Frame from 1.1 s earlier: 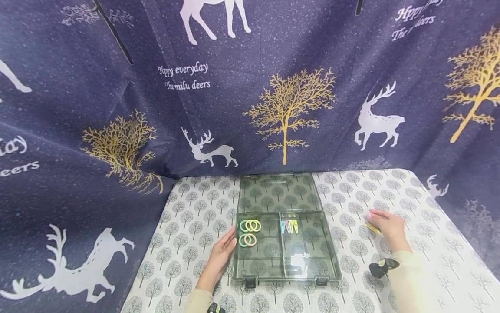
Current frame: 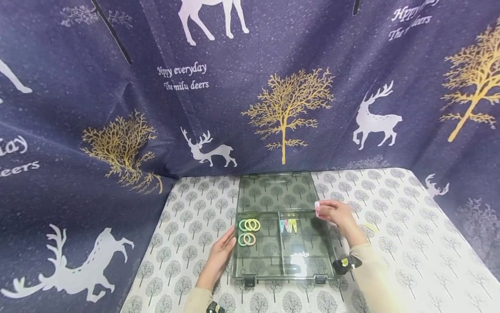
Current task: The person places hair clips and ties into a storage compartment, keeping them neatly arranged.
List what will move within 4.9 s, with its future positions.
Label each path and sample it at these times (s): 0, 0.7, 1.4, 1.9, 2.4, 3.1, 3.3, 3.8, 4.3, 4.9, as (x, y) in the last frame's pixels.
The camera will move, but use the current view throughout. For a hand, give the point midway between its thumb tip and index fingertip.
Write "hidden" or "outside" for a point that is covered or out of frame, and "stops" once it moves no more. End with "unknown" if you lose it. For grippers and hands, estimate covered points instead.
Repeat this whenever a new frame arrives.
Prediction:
pink hair clip: (317, 208) (301, 221) (299, 224) stops
yellow hair clip: (372, 227) (372, 227) (372, 227) (372, 227) (372, 227) (372, 227) (372, 227) (371, 227) (370, 227) (365, 220)
right hand: (318, 206) (301, 222) (299, 226) (300, 226) (310, 218) (368, 217) (377, 221) (377, 230) (373, 230) (368, 223)

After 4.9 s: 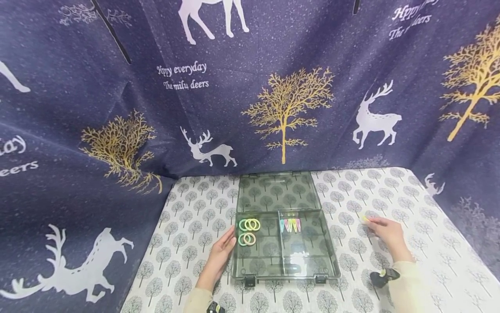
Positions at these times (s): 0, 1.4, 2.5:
yellow hair clip: (365, 219) (316, 207) hidden
right hand: (368, 222) (317, 204) unknown

